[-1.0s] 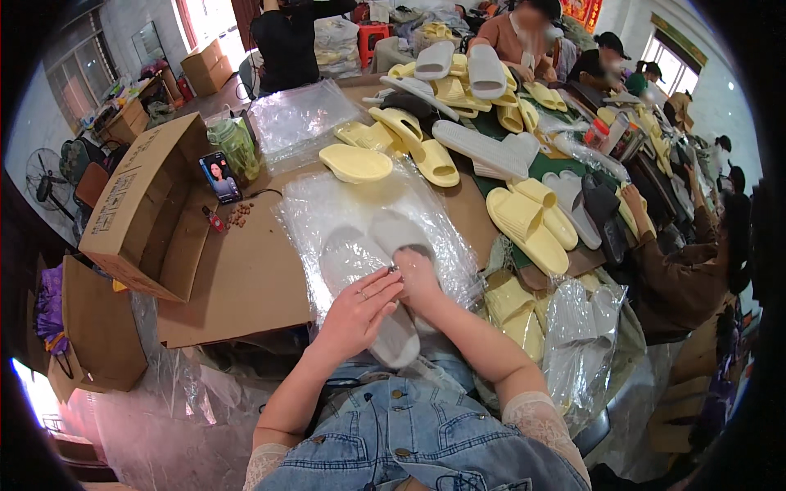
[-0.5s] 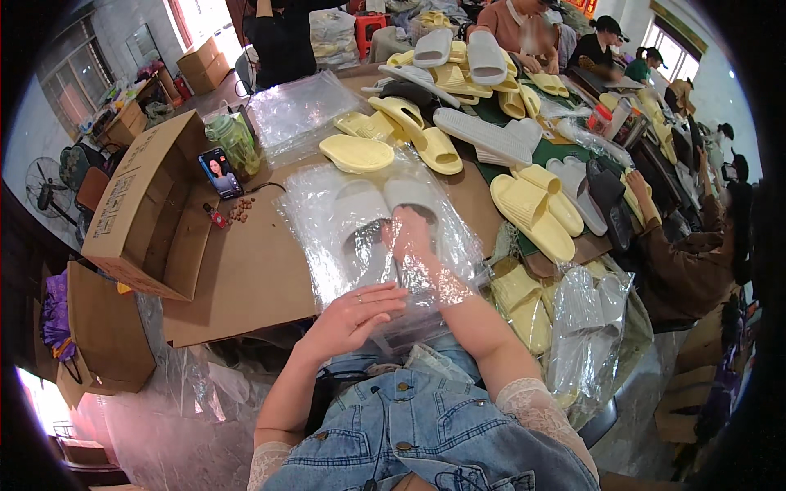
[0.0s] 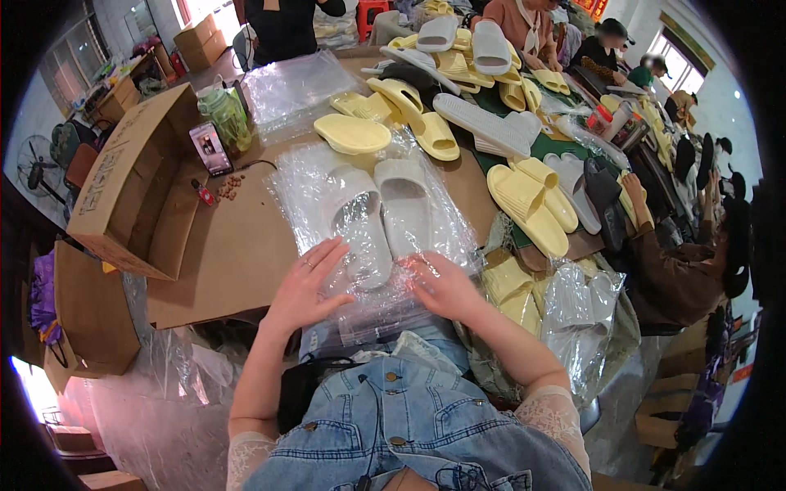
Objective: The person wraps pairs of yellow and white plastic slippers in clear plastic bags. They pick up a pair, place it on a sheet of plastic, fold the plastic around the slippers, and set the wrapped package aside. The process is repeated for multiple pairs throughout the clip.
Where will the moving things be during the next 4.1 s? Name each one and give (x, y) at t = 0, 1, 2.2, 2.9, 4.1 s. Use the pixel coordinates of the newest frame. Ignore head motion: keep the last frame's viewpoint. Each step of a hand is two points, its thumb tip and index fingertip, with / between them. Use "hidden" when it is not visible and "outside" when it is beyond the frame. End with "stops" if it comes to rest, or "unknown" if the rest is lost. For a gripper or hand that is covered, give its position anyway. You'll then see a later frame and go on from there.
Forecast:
left hand: (351, 301)/(347, 252) (328, 297)/(327, 299) (352, 269)/(346, 248) (365, 254)/(365, 231) (366, 255)/(364, 232)
right hand: (413, 284)/(406, 261) (472, 252)/(471, 254) (374, 275)/(387, 231) (403, 260)/(417, 225) (369, 276)/(371, 241)

